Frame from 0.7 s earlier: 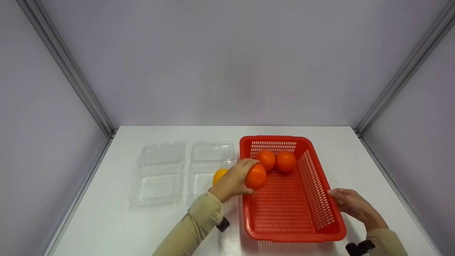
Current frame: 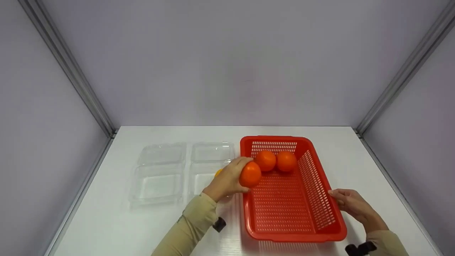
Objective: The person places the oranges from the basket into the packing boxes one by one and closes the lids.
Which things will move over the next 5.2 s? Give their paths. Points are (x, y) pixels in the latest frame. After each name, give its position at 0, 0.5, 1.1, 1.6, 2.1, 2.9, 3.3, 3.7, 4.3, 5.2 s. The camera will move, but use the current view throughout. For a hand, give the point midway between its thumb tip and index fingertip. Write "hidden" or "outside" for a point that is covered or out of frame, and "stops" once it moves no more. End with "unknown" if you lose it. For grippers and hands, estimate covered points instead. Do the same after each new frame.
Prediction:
red-orange orange: (250, 174) (246, 173) (240, 173) (236, 174) (231, 176) (224, 178) (216, 179) (206, 182) (198, 184) (195, 185)
left hand: (252, 173) (247, 172) (241, 170) (238, 172) (233, 173) (227, 176) (219, 178) (210, 180) (202, 182) (199, 183)

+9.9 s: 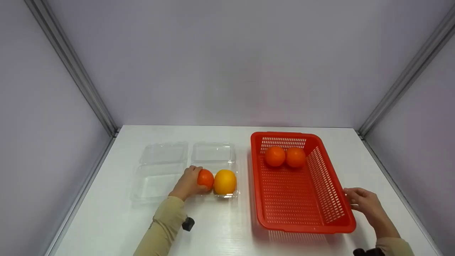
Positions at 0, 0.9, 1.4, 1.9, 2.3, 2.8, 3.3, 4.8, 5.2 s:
left hand: (207, 176) (195, 174) (191, 176) (192, 172) (193, 168) (194, 163) (195, 158) (193, 154) (193, 153)
right hand: (342, 187) (338, 183) (314, 183) (285, 187) (271, 189) (258, 192) (255, 192) (247, 189) (246, 189)

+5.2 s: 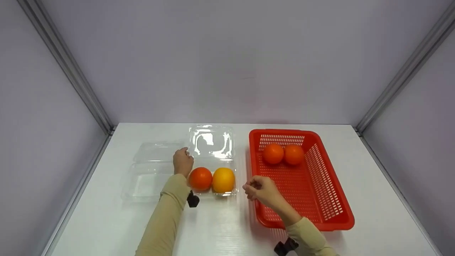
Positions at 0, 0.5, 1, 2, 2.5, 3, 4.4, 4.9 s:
clear plastic clamshell box: (212, 163) (212, 162) (212, 162) (212, 165) (212, 170) (212, 173) (213, 176) (213, 177)
left hand: (190, 151) (190, 151) (190, 146) (187, 149) (185, 154) (184, 157) (187, 165) (187, 170)
right hand: (245, 187) (243, 188) (242, 189) (241, 189) (241, 187) (239, 186) (224, 195) (227, 198)

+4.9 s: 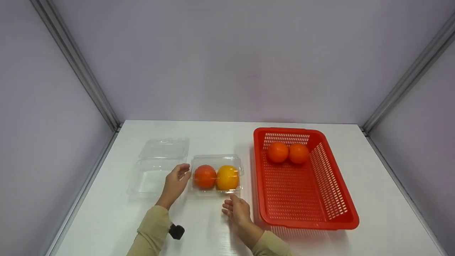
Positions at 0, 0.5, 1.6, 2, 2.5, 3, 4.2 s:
left hand: (192, 167) (192, 171) (193, 181) stops
right hand: (231, 195) (232, 191) (238, 185) (238, 187) (238, 187) (241, 185) (241, 185)

